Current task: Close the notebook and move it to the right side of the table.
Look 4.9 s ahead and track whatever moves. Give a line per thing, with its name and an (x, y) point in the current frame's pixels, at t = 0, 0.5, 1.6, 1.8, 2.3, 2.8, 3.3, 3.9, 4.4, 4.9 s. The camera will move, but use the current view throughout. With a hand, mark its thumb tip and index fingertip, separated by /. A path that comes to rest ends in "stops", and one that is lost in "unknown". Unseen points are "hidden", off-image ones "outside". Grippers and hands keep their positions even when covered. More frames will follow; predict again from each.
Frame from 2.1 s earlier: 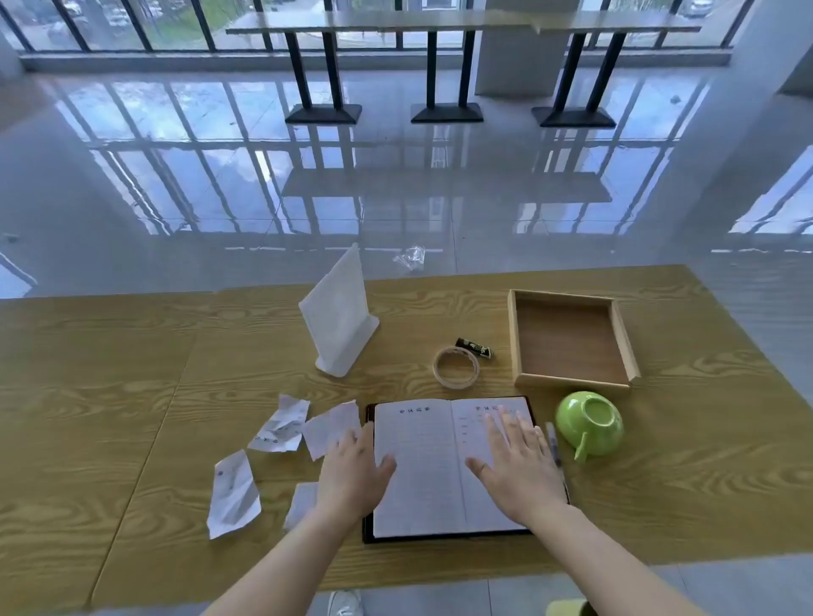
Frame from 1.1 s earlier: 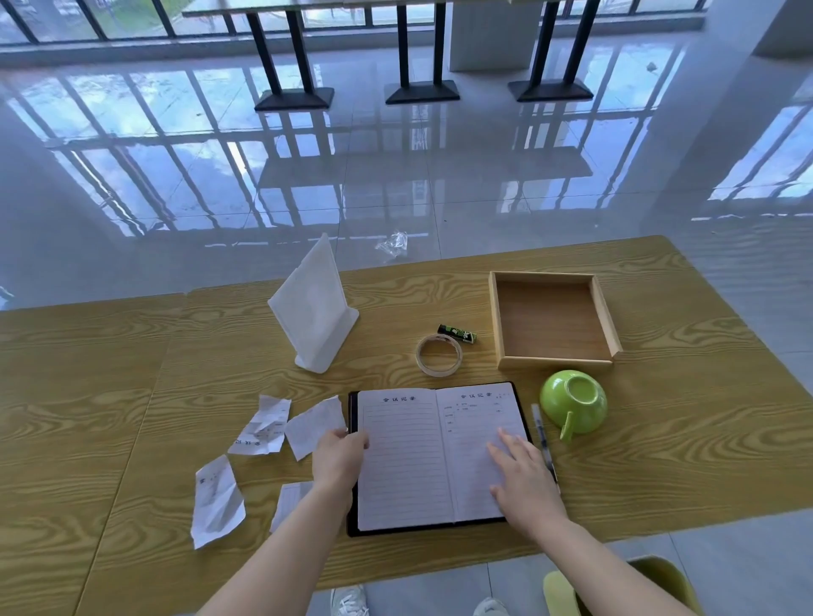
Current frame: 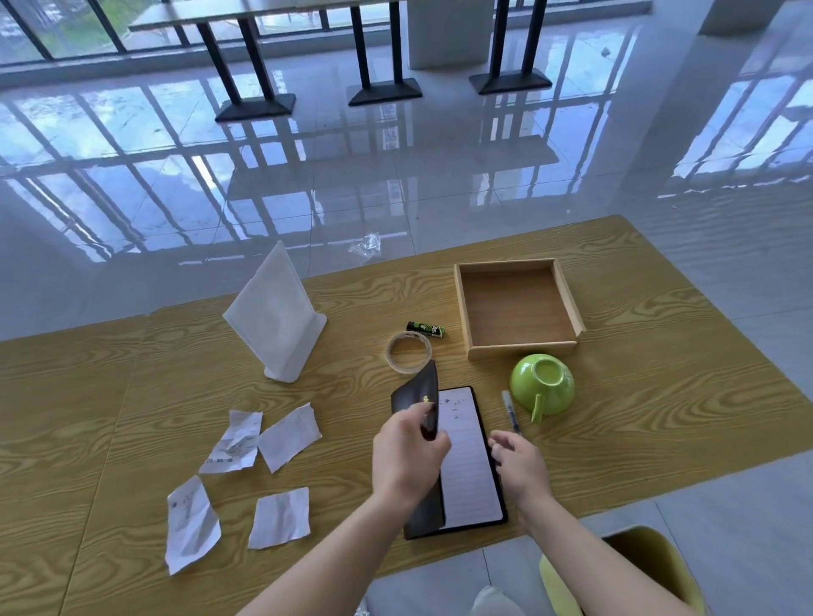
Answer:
black notebook: (452, 457) (434, 461) (423, 449) (419, 444) (420, 443) (415, 440) (403, 451) (382, 448) (391, 448) (416, 445)
gel pen: (512, 415) (512, 415) (514, 426) (515, 427) (508, 436) (492, 442) (463, 444) (384, 447) hidden hidden
left hand: (442, 426)/(432, 398) (482, 456)/(475, 444) (420, 542)/(401, 481) (408, 538)/(395, 479) (405, 550)/(398, 495) (388, 533)/(396, 484) (368, 509)/(374, 516) (359, 515)/(362, 520) (366, 520)/(368, 497) (400, 515)/(393, 463)
right hand: (496, 445)/(490, 434) (504, 449)/(491, 442) (515, 444)/(526, 430) (513, 445)/(524, 435) (514, 457)/(515, 447) (496, 468)/(496, 454) (467, 468)/(467, 455) (394, 460)/(394, 447) (421, 451)/(406, 438) (459, 431)/(452, 441)

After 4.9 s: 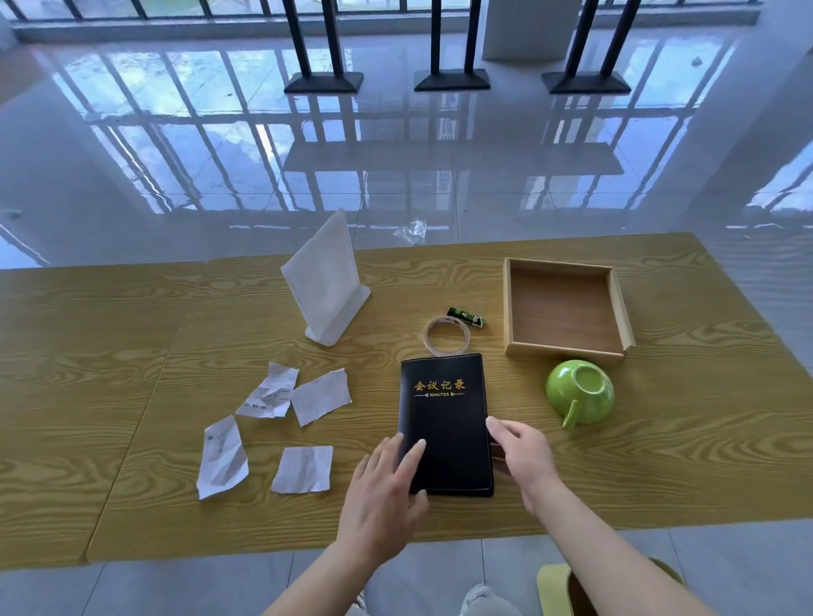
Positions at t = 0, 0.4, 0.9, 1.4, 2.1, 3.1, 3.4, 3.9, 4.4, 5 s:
black notebook: (445, 424) (446, 424) (444, 424) (445, 426) (456, 426) (552, 347) (655, 350) (733, 372) (733, 364) (736, 339)
left hand: (420, 488)/(420, 437) (429, 464)/(422, 433) (434, 454)/(419, 423) (430, 450)/(416, 408) (438, 442)/(424, 403) (526, 365)/(522, 322) (629, 363)/(628, 324) (724, 386)/(705, 356) (680, 408)/(669, 379) (672, 422)/(660, 385)
right hand: (489, 420)/(480, 428) (479, 441)/(483, 421) (478, 441)/(491, 420) (476, 445)/(488, 422) (488, 443)/(494, 412) (587, 381)/(602, 352) (687, 387)/(703, 362) (777, 400)/(773, 380) (723, 390)/(740, 364) (723, 357)/(731, 336)

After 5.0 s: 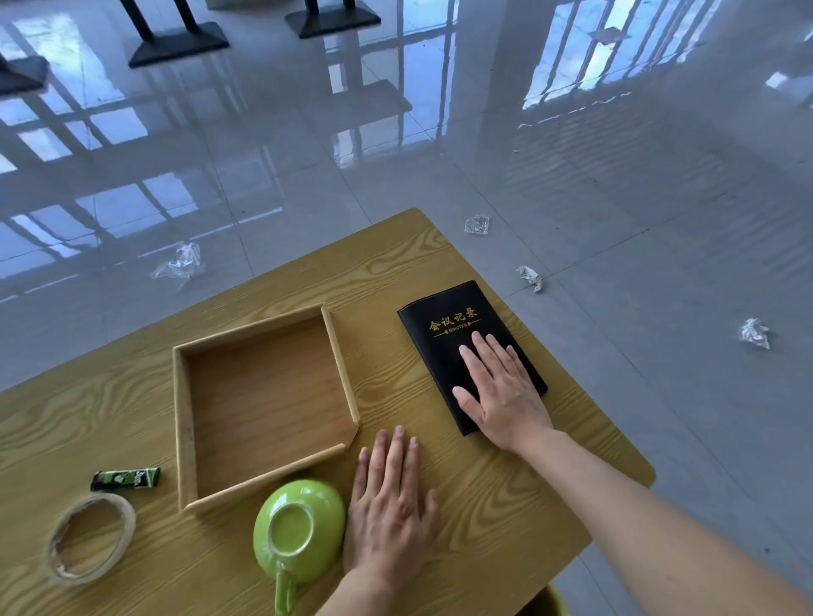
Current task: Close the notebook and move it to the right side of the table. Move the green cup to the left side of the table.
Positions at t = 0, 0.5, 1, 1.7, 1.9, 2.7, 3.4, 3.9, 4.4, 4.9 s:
black notebook: (467, 353) (463, 329) (464, 325) stops
green cup: (300, 532) (300, 532) (300, 532) (300, 532) (300, 532) (303, 516) (226, 597) (242, 597) outside outside
left hand: (429, 496)/(411, 444) (430, 490)/(412, 439) (430, 489)/(411, 440) (430, 492)/(411, 440) (430, 499)/(411, 443) (331, 553)/(281, 481) (185, 576)/(246, 575) outside outside outside
right hand: (459, 385)/(466, 345) (456, 363)/(462, 325) (456, 355)/(460, 318) (451, 351)/(460, 310) (442, 364)/(451, 325) (324, 510)/(317, 483) (236, 552)/(209, 536) (248, 535)/(239, 542) (181, 548)/(185, 551) (225, 589)/(239, 562)

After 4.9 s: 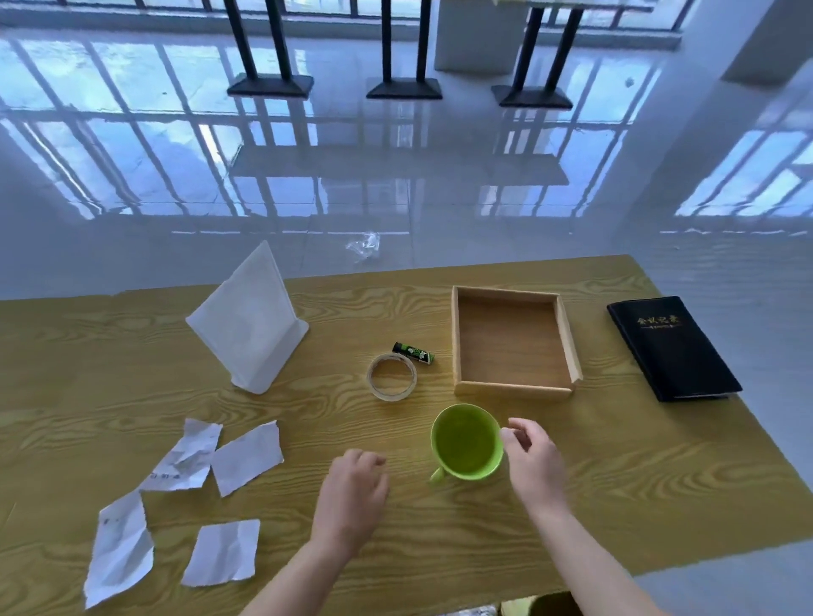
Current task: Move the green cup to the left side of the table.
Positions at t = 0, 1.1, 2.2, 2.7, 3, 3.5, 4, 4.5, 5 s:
green cup: (466, 442) (467, 435) (263, 435) (127, 424) (118, 399) (93, 413) (47, 438) (61, 437) (46, 449)
left hand: (384, 471)/(387, 456) (362, 498)/(348, 445) (173, 515)/(138, 478) (60, 494)/(33, 466) (79, 485)/(61, 455) (62, 488)/(50, 462) (19, 497)/(25, 467) (53, 477)/(51, 484) (23, 493)/(29, 495)
right hand: (506, 430)/(507, 423) (448, 475)/(441, 488) (286, 481)/(285, 496) (148, 461)/(140, 473) (131, 435)/(129, 445) (107, 451)/(102, 463) (48, 484)/(60, 495) (93, 413)/(104, 403) (91, 430)/(96, 418)

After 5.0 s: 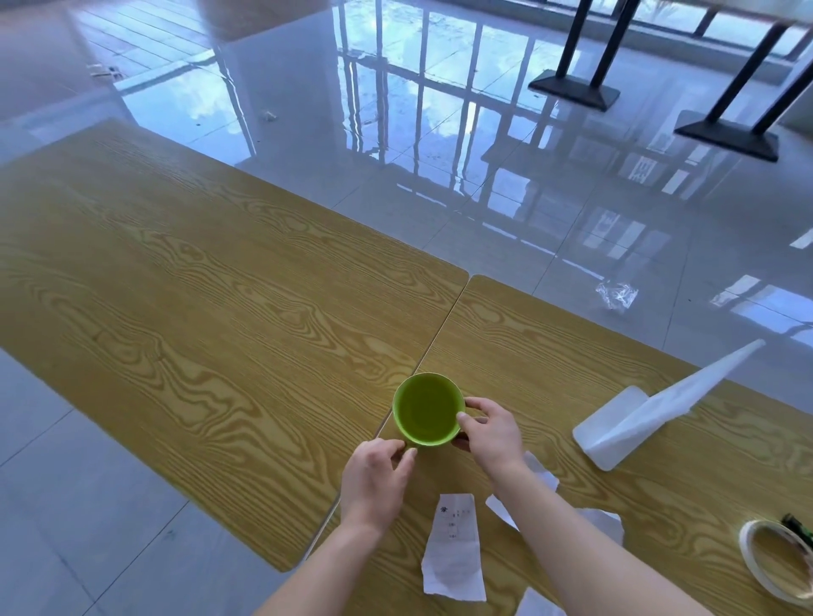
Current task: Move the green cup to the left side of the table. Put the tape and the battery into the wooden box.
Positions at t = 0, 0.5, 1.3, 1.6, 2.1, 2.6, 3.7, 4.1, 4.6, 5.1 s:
white sign stand: (658, 408) (658, 408) (658, 408) (658, 408) (664, 402) (709, 461) (693, 438) (636, 398) (571, 354) (527, 316)
shallow wooden box: outside outside outside outside outside outside (788, 547) (732, 496) (677, 451) (635, 416)
roll of tape: (777, 561) (777, 561) (777, 561) (777, 561) (777, 561) (777, 561) (709, 494) (658, 454) (602, 409) (563, 369)
black and green battery: (799, 530) (799, 530) (799, 530) (799, 530) (799, 530) (799, 530) (743, 459) (686, 418) (632, 377) (593, 340)
left hand: (412, 444)/(406, 442) (405, 444)/(398, 437) (458, 472)/(463, 451) (593, 484)/(590, 437) (664, 425)/(652, 431) (723, 514)/(744, 480) (702, 488)/(734, 469) (640, 442)/(672, 423) (575, 388)/(591, 366) (526, 340)/(528, 332)
right hand: (461, 413)/(462, 400) (461, 416)/(465, 405) (578, 479)/(578, 468) (726, 532)/(723, 520) outside outside (735, 556)/(753, 560) (679, 510)/(692, 510) (614, 459)/(628, 458) (568, 417)/(581, 416)

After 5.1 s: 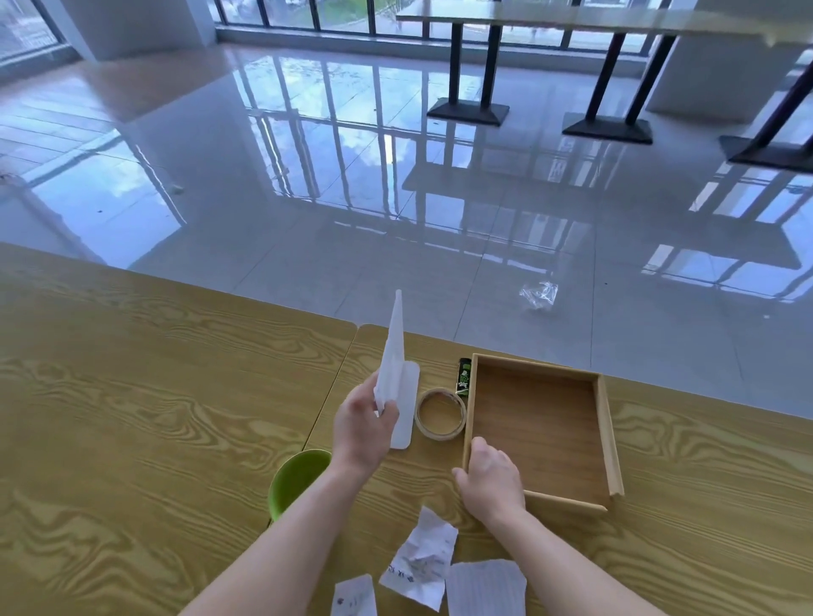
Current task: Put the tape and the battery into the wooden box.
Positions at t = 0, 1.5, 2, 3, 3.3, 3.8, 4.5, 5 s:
white sign stand: (395, 368) (364, 339) stops
shallow wooden box: (541, 431) (521, 441) stops
roll of tape: (441, 414) (412, 399) (412, 399) (428, 405) (426, 410) (425, 417) (442, 422) (494, 415)
black and green battery: (464, 377) (432, 369) (432, 369) (449, 372) (448, 372) (432, 354) (484, 397) (481, 396)
left hand: (388, 399)/(391, 389) (344, 377)/(331, 383) (341, 372)/(333, 380) (416, 403)/(399, 407) (405, 413)/(400, 412) (405, 418)/(394, 410) (422, 423)/(412, 414) (473, 413)/(465, 405)
right hand: (455, 462)/(467, 458) (377, 304)/(364, 289) (373, 303)/(359, 284) (444, 365)/(454, 351) (441, 369)/(452, 356) (441, 359)/(425, 347) (481, 384)/(483, 372) (505, 409)/(504, 396)

